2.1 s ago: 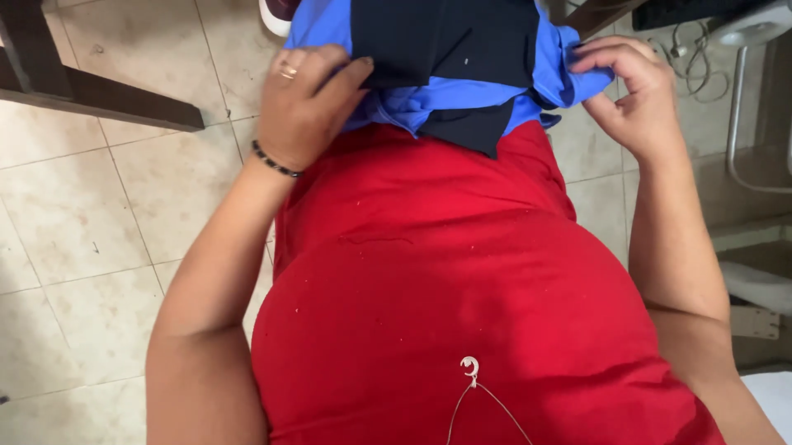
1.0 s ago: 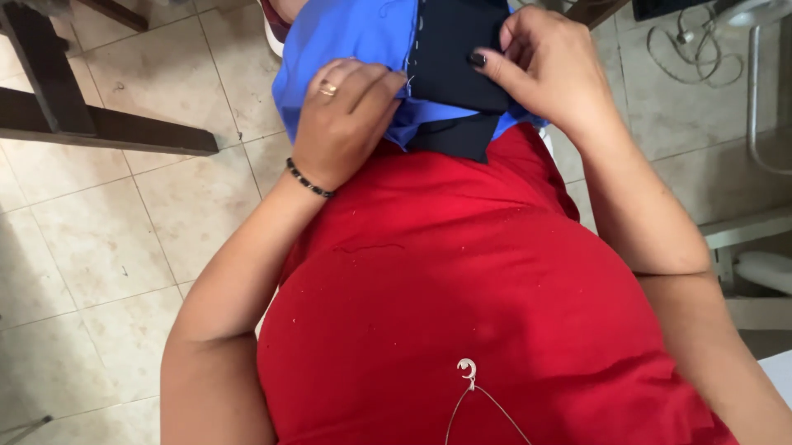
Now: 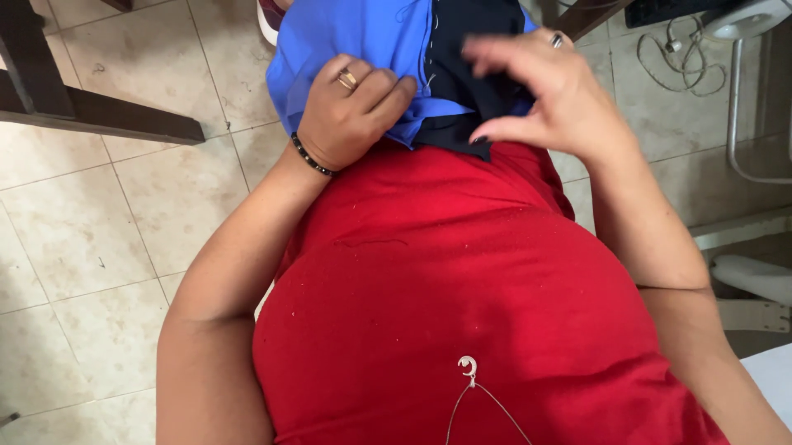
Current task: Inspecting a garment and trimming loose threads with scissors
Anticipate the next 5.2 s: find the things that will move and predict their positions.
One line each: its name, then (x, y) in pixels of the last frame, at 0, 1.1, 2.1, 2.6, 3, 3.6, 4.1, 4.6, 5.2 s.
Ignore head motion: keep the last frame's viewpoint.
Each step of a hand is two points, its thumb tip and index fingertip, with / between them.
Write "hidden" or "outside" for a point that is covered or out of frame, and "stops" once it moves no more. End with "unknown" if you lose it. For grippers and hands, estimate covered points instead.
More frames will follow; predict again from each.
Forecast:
blue and black garment: (415, 64) (413, 62) (407, 73) (409, 76) (409, 75) (411, 75) (429, 76) (409, 58) (430, 101)
left hand: (404, 75)/(411, 80) (405, 77)/(406, 86) (431, 42)/(432, 46) (420, 43)/(423, 51) (420, 38)/(421, 53) (425, 39)/(426, 37) (431, 55)/(425, 43) (415, 106)/(424, 84) (463, 59)/(481, 60)
right hand: (476, 126)/(471, 61) (469, 86)/(466, 78) (454, 49)/(469, 40) (471, 35)/(474, 35) (474, 16)/(475, 2) (461, 43)/(470, 32) (465, 41)/(480, 29) (433, 118)/(439, 116) (471, 109)/(471, 110)

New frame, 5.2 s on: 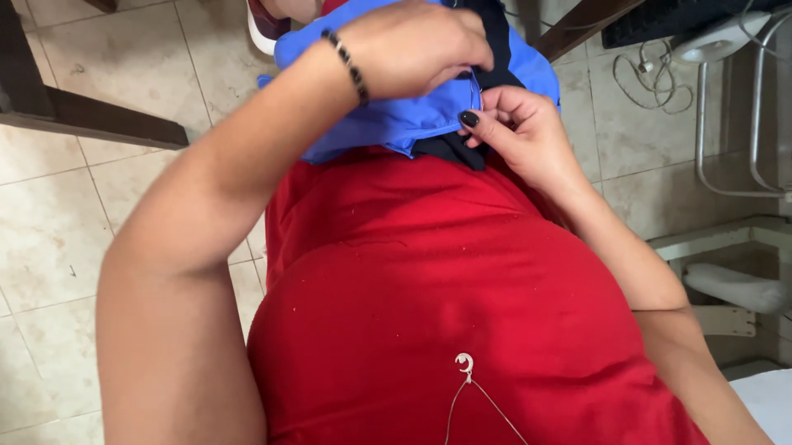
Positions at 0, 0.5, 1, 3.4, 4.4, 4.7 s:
blue and black garment: (427, 109) (446, 92) (396, 79) (391, 84) (375, 105) (375, 103)
left hand: (459, 70)/(476, 71) (463, 37)/(465, 40) (415, 119)/(408, 81) (370, 58)/(375, 50) (392, 136)/(385, 154) (392, 141)/(387, 153)
right hand: (467, 117)/(467, 118) (468, 105)/(482, 113) (432, 56)/(406, 51) (427, 6)/outside (422, 127)/(420, 115) (424, 123)/(421, 111)

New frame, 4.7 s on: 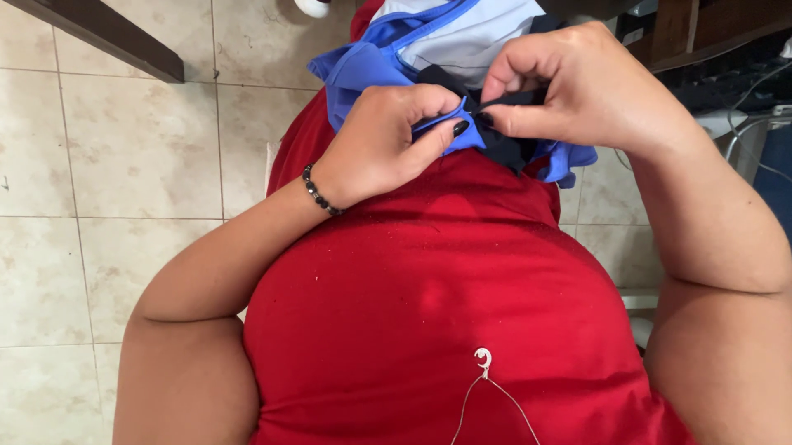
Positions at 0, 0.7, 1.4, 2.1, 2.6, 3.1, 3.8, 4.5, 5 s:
blue and black garment: (452, 82) (455, 87) (482, 89) (498, 53) (504, 55) (491, 60) (492, 44) stops
large metal scissors: hidden hidden hidden hidden hidden (755, 119) (557, 148) (562, 140) (610, 138)
left hand: (461, 123)/(449, 134) (458, 128)/(451, 139) (469, 113)/(496, 88) (476, 27)/outside (473, 25)/(491, 10) (482, 41)/(487, 20) (479, 40)/(485, 20) (476, 38)/(489, 20) (480, 43)/(492, 23)
right hand: (491, 115)/(491, 103) (491, 146)/(453, 67) (543, 103)/(542, 74) (684, 141)/(685, 94) unknown

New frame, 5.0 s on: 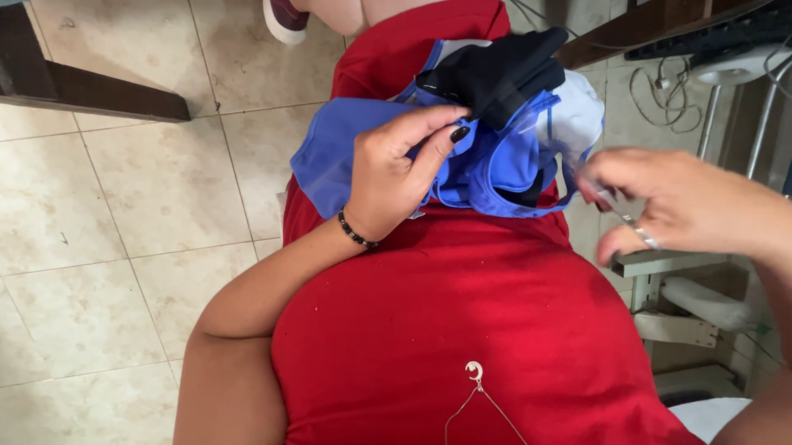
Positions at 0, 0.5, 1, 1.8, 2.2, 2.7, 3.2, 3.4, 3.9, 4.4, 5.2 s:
large metal scissors: (600, 192) (461, 100) (516, 75) (560, 189) (563, 181) (568, 180) (482, 101) (458, 88) (474, 65) (450, 70) (553, 181)
left hand: (452, 131)/(462, 112) (457, 136)/(458, 123) (464, 137)/(462, 123) (458, 127)/(460, 109) (460, 132)/(463, 116) (464, 135)/(469, 116) (465, 136)/(455, 106) (456, 134)/(446, 108) (457, 126)/(457, 120) (457, 127)/(445, 127) (445, 127)/(451, 119)
right hand: (606, 260)/(594, 207) (476, 123)/(488, 107) (493, 108)/(496, 105) (573, 253)/(608, 215) (570, 244)/(608, 212) (578, 235)/(639, 209) (494, 134)/(491, 104) (474, 112)/(486, 99) (481, 99)/(498, 95) (468, 99)/(479, 82) (560, 241)/(583, 211)

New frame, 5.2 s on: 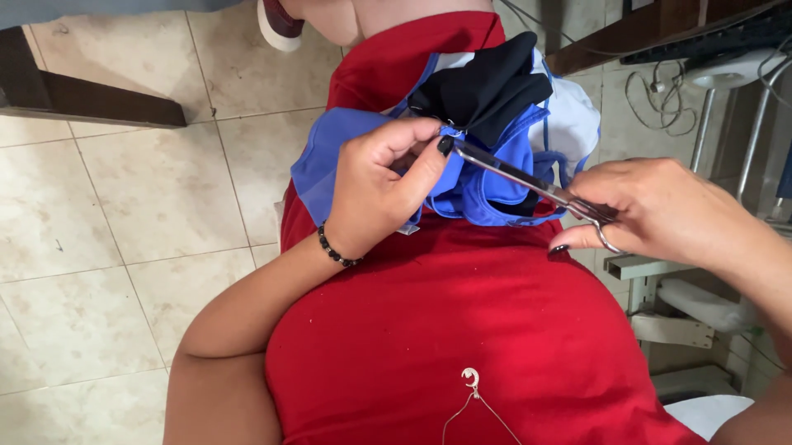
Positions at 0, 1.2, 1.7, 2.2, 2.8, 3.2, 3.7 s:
blue and black garment: (460, 138) (464, 141) (484, 146) (458, 141) (445, 144) (448, 139) (455, 140)
left hand: (443, 145)/(449, 137) (445, 148)/(452, 135) (444, 143)/(448, 123) (442, 133)/(444, 122) (436, 133)/(436, 130) (431, 131)/(430, 138) (446, 122)/(437, 108)

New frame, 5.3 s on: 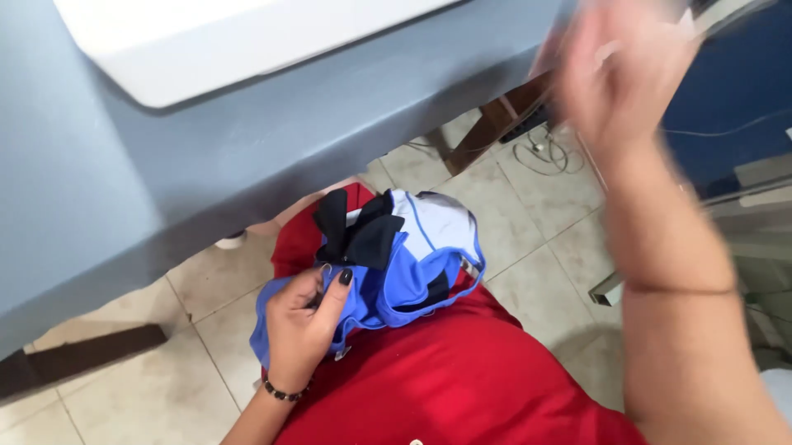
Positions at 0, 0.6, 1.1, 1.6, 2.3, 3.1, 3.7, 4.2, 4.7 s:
blue and black garment: (374, 269) (348, 273) (333, 278) (321, 272) (326, 268) (327, 265) (327, 274) stops
small metal thread snips: hidden hidden (482, 216) (391, 270) (376, 279) (371, 276) (368, 217) (360, 234) (364, 214)
left hand: (343, 278)/(324, 311) (335, 275)/(336, 270) (330, 279)/(336, 281) (336, 288)/(340, 278) (349, 292)/(345, 280) (344, 290)/(347, 280) (324, 285)/(329, 279) (326, 284)/(330, 278) (332, 276)/(329, 265)

